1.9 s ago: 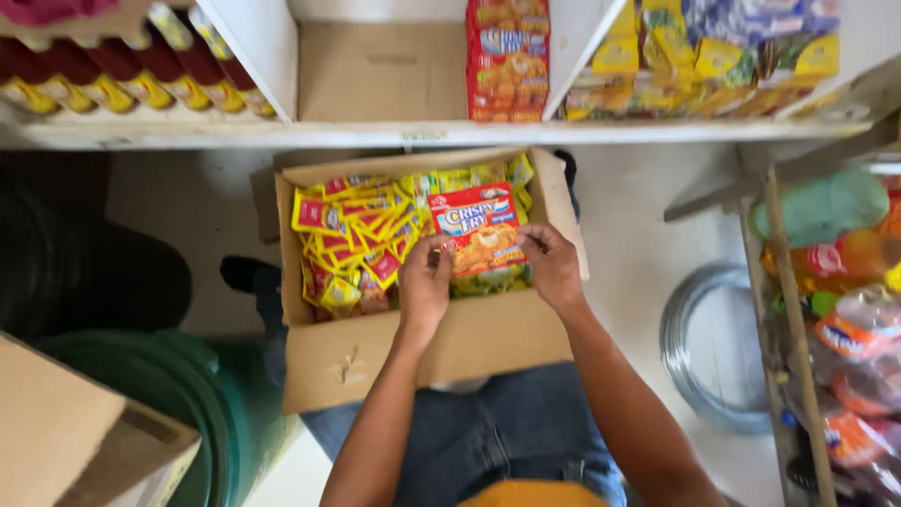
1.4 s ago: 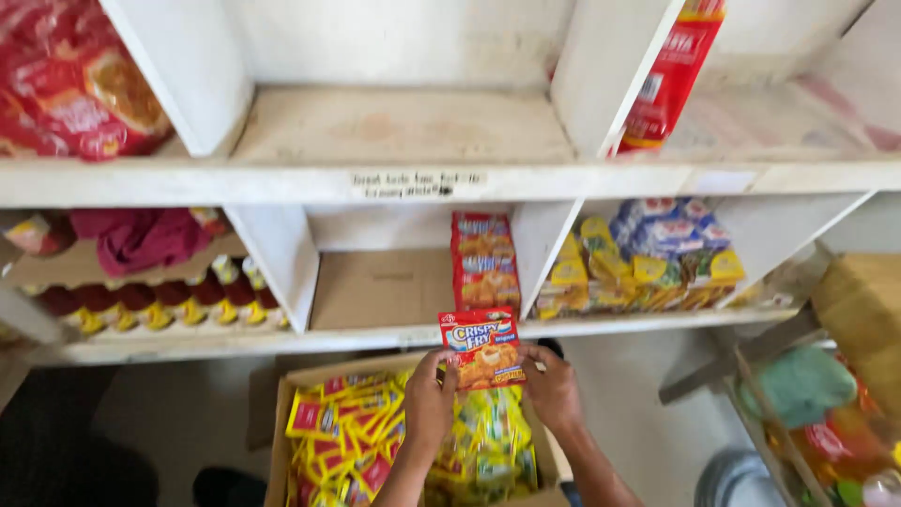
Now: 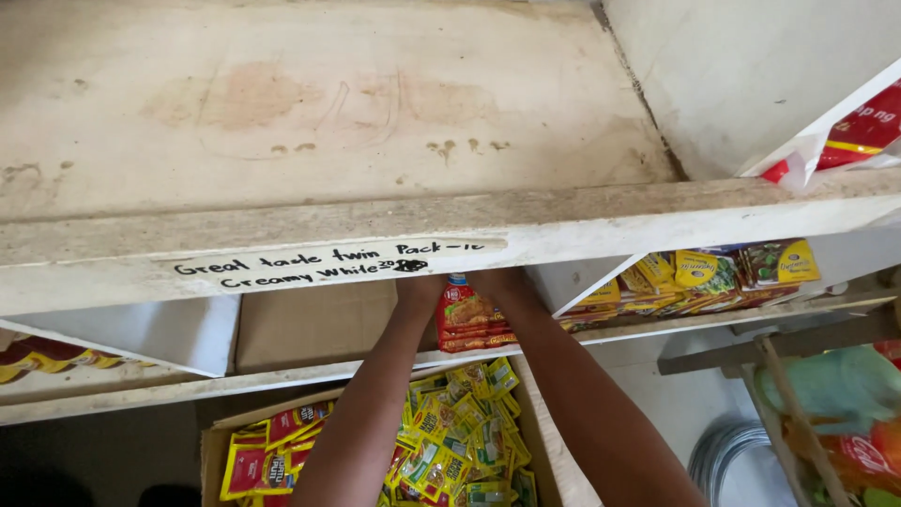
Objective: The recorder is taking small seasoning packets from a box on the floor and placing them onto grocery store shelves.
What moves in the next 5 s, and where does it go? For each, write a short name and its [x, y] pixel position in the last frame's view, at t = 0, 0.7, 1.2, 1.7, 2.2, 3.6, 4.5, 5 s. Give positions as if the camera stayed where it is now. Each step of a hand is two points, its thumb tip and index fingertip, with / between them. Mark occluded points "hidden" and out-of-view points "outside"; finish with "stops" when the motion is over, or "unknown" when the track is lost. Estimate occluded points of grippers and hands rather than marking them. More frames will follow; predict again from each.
red Crispy Fry packet: [459, 282] [471, 242] stops
left hand: [439, 247]/[436, 240] outside/[414, 506] outside outside [346, 503]/[338, 490] outside outside outside
right hand: [463, 251]/[463, 240] outside outside outside outside outside outside outside

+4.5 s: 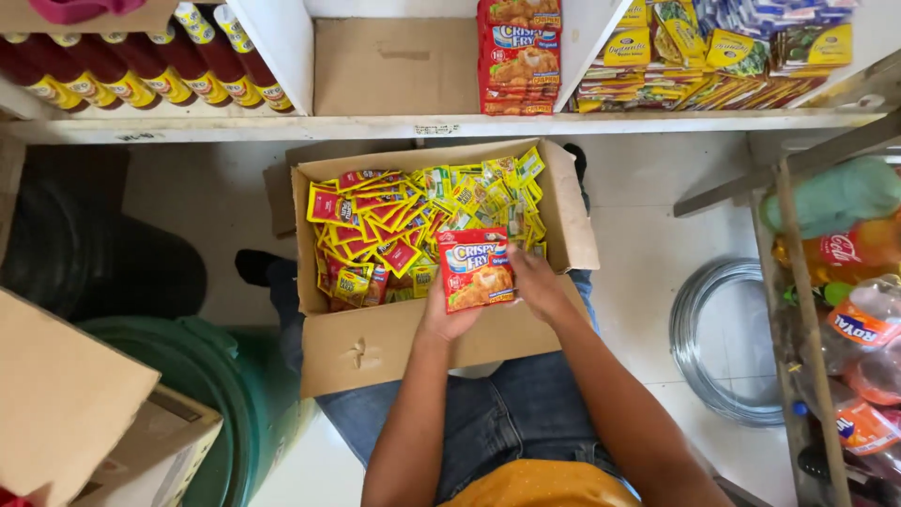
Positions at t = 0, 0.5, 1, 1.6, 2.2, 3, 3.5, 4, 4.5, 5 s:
red Crispy Fry packet: [476, 268] [478, 268] [472, 266] [484, 233] [500, 115] [492, 62] [487, 66] outside stops
left hand: [445, 255]/[481, 245] [451, 249]/[457, 255] [439, 248]/[443, 252] [450, 240]/[439, 221] [458, 119]/[460, 108] [480, 26]/[476, 12] [479, 36]/[477, 23] [455, 232]/[459, 234] [453, 276]/[450, 273] [446, 273]/[448, 271]
right hand: [513, 244]/[501, 255] [499, 243]/[503, 248] [499, 240]/[503, 247] [527, 239]/[523, 233] [545, 124]/[538, 118] [516, 32]/[522, 11] [491, 31]/[492, 23] [464, 279]/[466, 278] [457, 293]/[457, 284] [458, 294]/[462, 289]

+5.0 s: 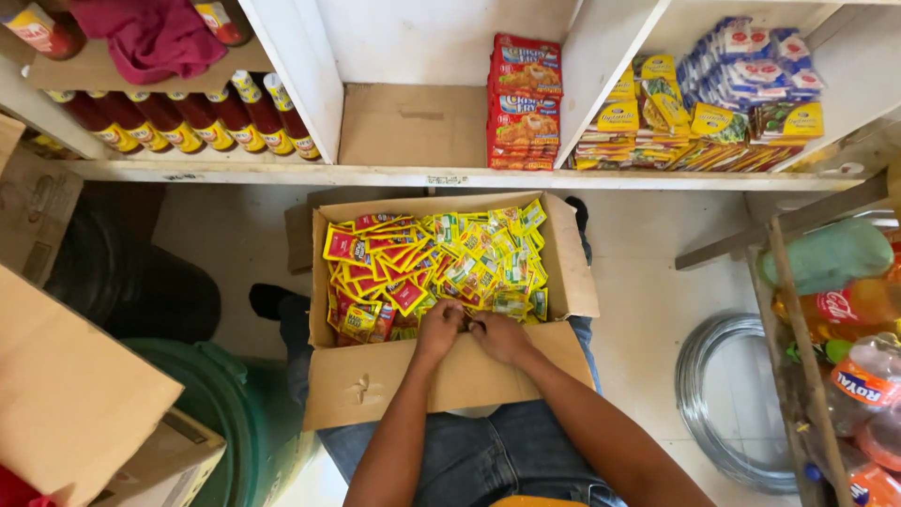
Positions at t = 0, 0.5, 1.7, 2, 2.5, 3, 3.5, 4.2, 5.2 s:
red Crispy Fry packet: hidden hidden hidden hidden hidden hidden [429, 317] [477, 314] [473, 327]
left hand: [459, 308]/[461, 306] [461, 307]/[462, 305] [382, 313]/[377, 317] [386, 307]/[383, 308] [463, 313]/[461, 321] [430, 324]/[411, 314] [422, 304]/[423, 309] [458, 309]/[466, 315] [432, 333]/[459, 299]
right hand: [470, 328]/[474, 324] [471, 325]/[473, 321] [452, 317]/[457, 301] [464, 302]/[465, 298] [519, 271]/[524, 271] [512, 278]/[521, 265] [506, 286]/[509, 272] [490, 295]/[487, 291] [435, 343]/[437, 302]

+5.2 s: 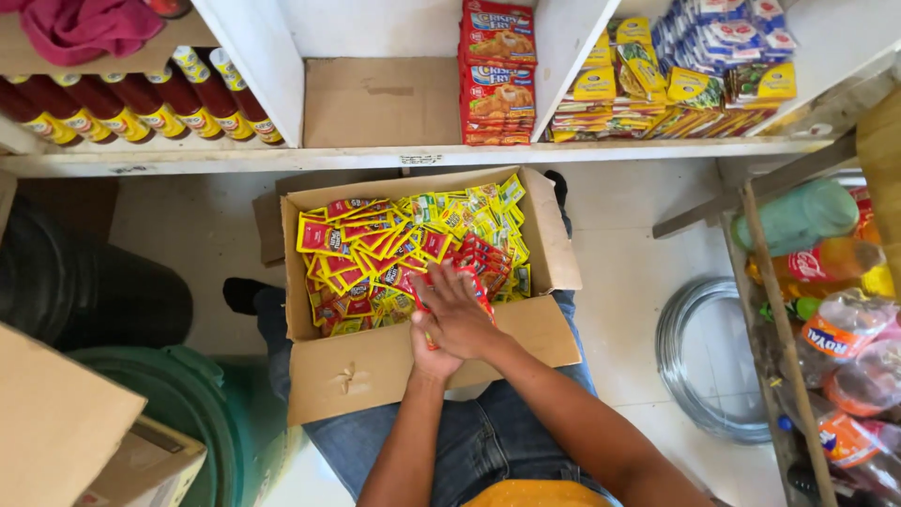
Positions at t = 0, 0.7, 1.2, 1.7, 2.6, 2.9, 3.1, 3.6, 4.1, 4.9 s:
red Crispy Fry packet: [453, 301] [461, 292] [493, 143] [499, 96] [502, 86] [502, 78] [500, 75] [511, 85] stops
left hand: [412, 309]/[438, 274] [413, 286]/[439, 278] [464, 154]/[462, 147] [475, 106]/[468, 96] [463, 79]/[466, 81] [465, 75]/[465, 75] [462, 85]/[462, 76] [465, 246]/[463, 244] [450, 299]/[450, 299] [453, 285]/[452, 285]
right hand: [416, 319]/[416, 278] [501, 291]/[497, 291] [525, 175]/[532, 155] [498, 143]/[495, 108] [500, 127]/[493, 95] [482, 115]/[492, 85] [484, 112]/[492, 82] [468, 265]/[466, 258] [458, 317]/[456, 313] [473, 291]/[469, 290]

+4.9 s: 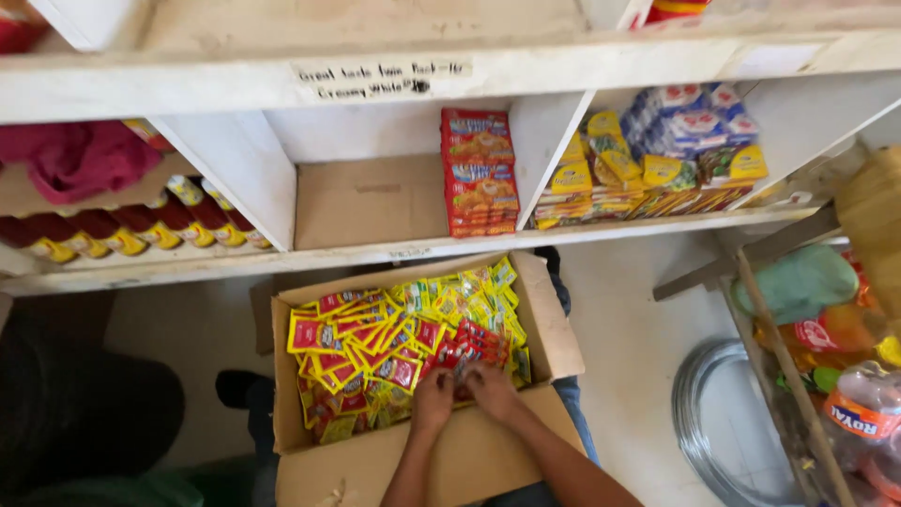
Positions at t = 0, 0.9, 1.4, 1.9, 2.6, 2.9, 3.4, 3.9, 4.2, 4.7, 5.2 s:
red Crispy Fry packet: [462, 369] [472, 351] [489, 381] [472, 416] [464, 410] [474, 357] [486, 290] [482, 225] [480, 218] [485, 214] [486, 204]
left hand: [449, 373]/[448, 372] [449, 356]/[445, 354] [471, 375]/[478, 368] [452, 397]/[479, 385] [422, 396]/[466, 381] [442, 366]/[452, 355] [457, 306]/[452, 288] [449, 234]/[448, 223] [448, 219]/[447, 215] [452, 182]/[448, 167] [456, 183]/[449, 176]
right hand: [469, 377]/[465, 377] [481, 334]/[492, 333] [517, 348]/[501, 352] [487, 390]/[511, 349] [501, 403]/[497, 417] [515, 354]/[513, 361] [532, 289]/[523, 295] [529, 246]/[520, 247] [507, 245]/[502, 245] [509, 239]/[504, 241] [510, 227]/[502, 227]

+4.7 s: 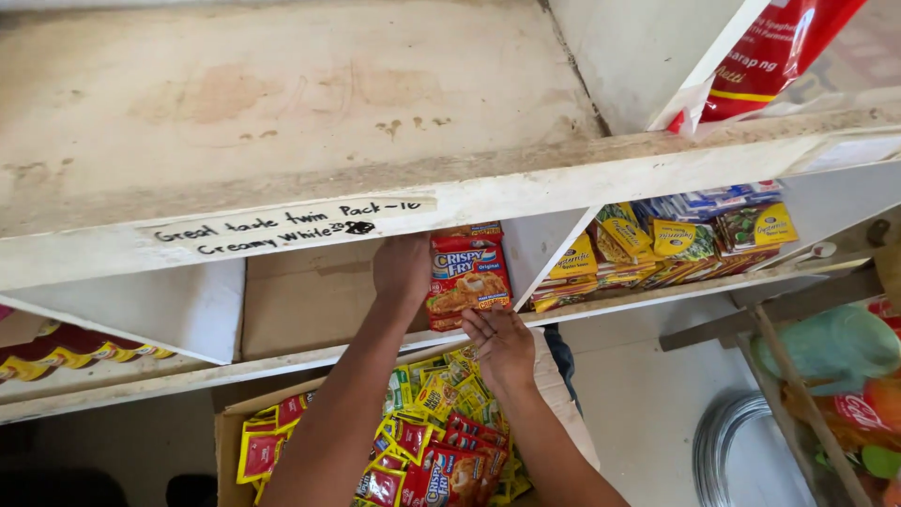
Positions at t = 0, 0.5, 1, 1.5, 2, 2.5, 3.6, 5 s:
red Crispy Fry packet: [469, 276] [469, 264] [467, 256] [473, 271] stops
red Crispy Fry packet: [449, 477] [449, 477] [449, 477] [449, 477] [449, 477] [459, 468] outside [475, 473]
left hand: [428, 243]/[423, 225] [432, 244]/[424, 235] [427, 247]/[425, 225] [471, 477]/[469, 469] [458, 484]/[454, 479] [455, 473]/[453, 466] outside/[440, 466] [435, 494]/[433, 473]
right hand: [499, 307]/[492, 309] [498, 294]/[490, 293] [464, 302]/[465, 273] [483, 488]/[478, 469] [486, 476]/[484, 468] [476, 464]/[473, 446] outside/[423, 474] [528, 486]/[518, 444]

